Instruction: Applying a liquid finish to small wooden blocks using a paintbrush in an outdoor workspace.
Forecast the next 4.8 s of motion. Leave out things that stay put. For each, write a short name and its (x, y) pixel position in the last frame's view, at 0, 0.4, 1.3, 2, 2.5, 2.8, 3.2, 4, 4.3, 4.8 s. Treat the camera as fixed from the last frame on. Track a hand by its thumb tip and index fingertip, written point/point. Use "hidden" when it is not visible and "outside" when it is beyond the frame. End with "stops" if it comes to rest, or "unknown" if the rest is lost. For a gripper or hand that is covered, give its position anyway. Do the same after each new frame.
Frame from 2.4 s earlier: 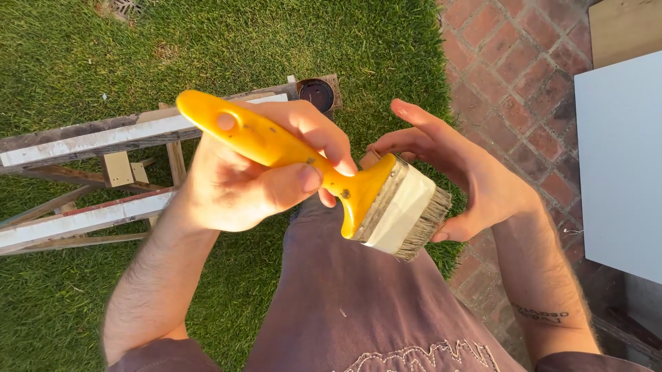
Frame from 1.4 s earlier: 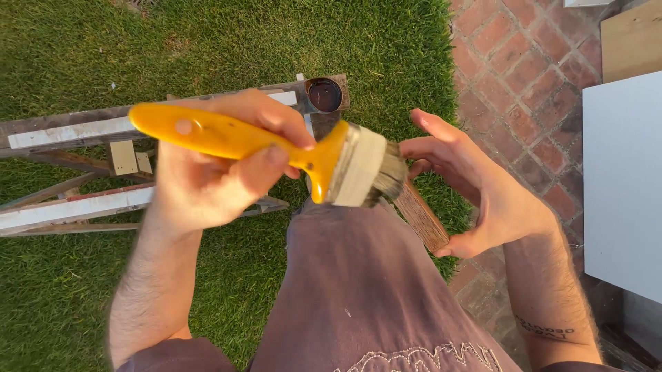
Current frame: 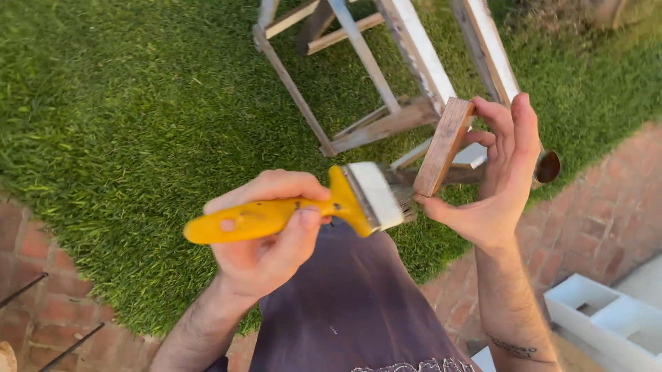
yellow-handled paintbrush: (313, 210) outside hidden hidden hidden hidden hidden hidden hidden hidden
small tapered wooden block: (444, 147) (24, 54) outside hidden hidden hidden hidden hidden hidden hidden
left hand: (312, 206)/(318, 193) outside unknown
right hand: (421, 188)/(520, 97) (86, 122)/outside outside unknown

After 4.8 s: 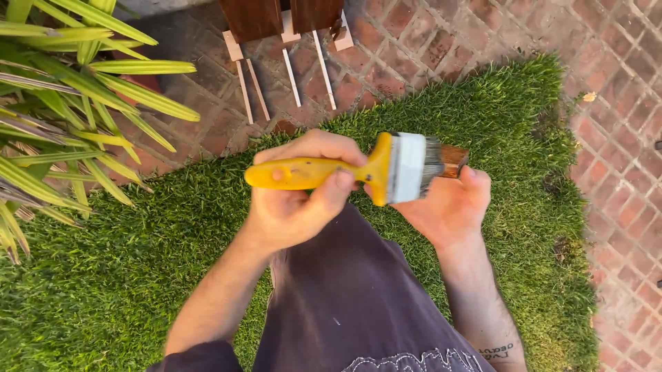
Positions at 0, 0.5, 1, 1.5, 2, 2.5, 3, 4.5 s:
yellow-handled paintbrush: (357, 173) (263, 160) (359, 168) (243, 153) (234, 125) (318, 100) (319, 75) (319, 81)
small tapered wooden block: (445, 161) (432, 128) (432, 129) (419, 114) (393, 76) (357, 11) (339, 34) (337, 30)
left hand: (344, 172)/(356, 158) (248, 158)/(259, 147) (357, 176)/(367, 158) (230, 151)/(238, 141) (232, 126)/(237, 122) (316, 103)/(316, 103) (315, 76)/(318, 76) (314, 84)/(317, 85)
right hand: (466, 168)/(401, 140) (471, 146)/(410, 119) (462, 137)/(399, 121) (460, 123)/(412, 118) (416, 79)/(398, 89) (366, 16)/(361, 23) (346, 37)/(346, 38) (357, 37)/(358, 40)

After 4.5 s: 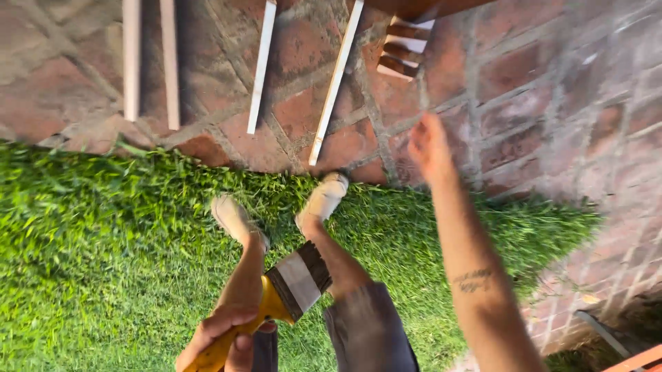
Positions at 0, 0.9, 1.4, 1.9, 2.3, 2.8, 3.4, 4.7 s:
yellow-handled paintbrush: (259, 315) hidden hidden outside outside outside outside hidden

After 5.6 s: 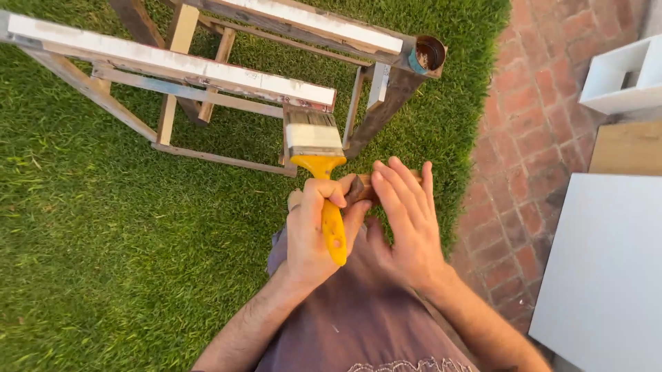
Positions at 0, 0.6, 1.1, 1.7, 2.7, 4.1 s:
yellow-handled paintbrush: (322, 178) (324, 149) (423, 110) (568, 74) (466, 14) (415, 26)
small tapered wooden block: (364, 188) (370, 152) (520, 115) outside (618, 73) (622, 25)
left hand: (363, 201)/(336, 200) (361, 179)/(336, 191) (450, 140)/(458, 131) (618, 117)/(586, 101) (463, 15)/(471, 19) (365, 16)/(411, 18)
right hand: (380, 206)/(383, 171) (373, 213)/(391, 155) (536, 158)/(437, 135) outside/(571, 57) (564, 131)/(552, 126) (551, 107)/(544, 95)

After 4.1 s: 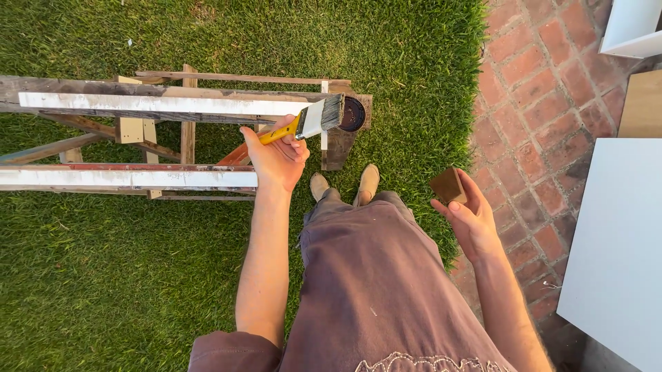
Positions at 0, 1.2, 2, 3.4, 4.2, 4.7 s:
yellow-handled paintbrush: (299, 124) (341, 203) (272, 252) (254, 304) (250, 262) (242, 208)
small tapered wooden block: (448, 188) (463, 206) (432, 224) (403, 215) (412, 269) (396, 249)
left hand: (241, 131)/(292, 118) (331, 190)/(349, 189) (266, 239)/(284, 235) (223, 315)/(269, 272) (235, 250)/(276, 237) (224, 201)/(261, 195)
right hand: (449, 203)/(456, 171) (444, 267)/(493, 150) (420, 285)/(468, 173) (430, 302)/(409, 172) (428, 312)/(415, 214) (424, 304)/(415, 214)

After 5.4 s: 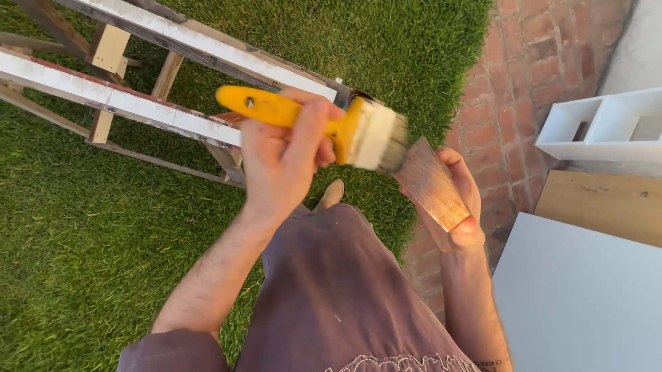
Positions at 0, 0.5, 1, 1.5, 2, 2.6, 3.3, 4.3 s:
yellow-handled paintbrush: (323, 125) (290, 144) (283, 160) (348, 204) (336, 144) (379, 148) (319, 111) (329, 198)
small tapered wooden block: (431, 184) (437, 194) (441, 177) (483, 167) (465, 169) (464, 210) (441, 191) (433, 151)
left hand: (322, 112)/(338, 123) (281, 118)/(311, 130) (268, 149)/(282, 147) (341, 177)/(338, 204) (318, 131)/(327, 134) (389, 132)/(385, 140) (329, 89)/(329, 104) (332, 189)/(327, 189)
right hand: (463, 226)/(432, 156) (469, 238)/(436, 153) (444, 236)/(467, 135) (443, 228)/(538, 143) (445, 220)/(495, 127) (452, 243)/(510, 122) (427, 239)/(498, 122) (410, 222)/(531, 109)

